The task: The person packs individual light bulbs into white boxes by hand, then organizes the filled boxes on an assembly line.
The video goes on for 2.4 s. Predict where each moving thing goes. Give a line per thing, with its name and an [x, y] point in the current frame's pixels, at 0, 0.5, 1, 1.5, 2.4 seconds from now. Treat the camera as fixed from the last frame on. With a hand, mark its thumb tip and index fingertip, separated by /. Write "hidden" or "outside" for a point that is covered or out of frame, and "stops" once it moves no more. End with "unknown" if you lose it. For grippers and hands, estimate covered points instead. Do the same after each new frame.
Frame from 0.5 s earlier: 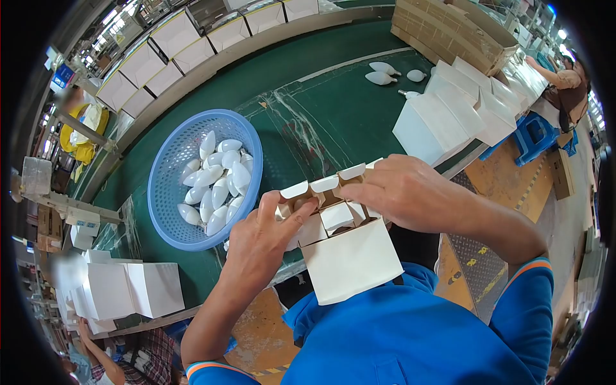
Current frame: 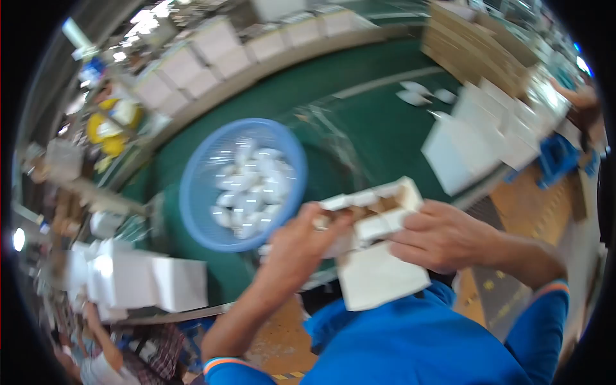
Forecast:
right hand: [414, 255]/[412, 249] [408, 241]/[401, 232] [411, 233]/[412, 228] [400, 228]/[402, 227] [390, 242]/[384, 238]

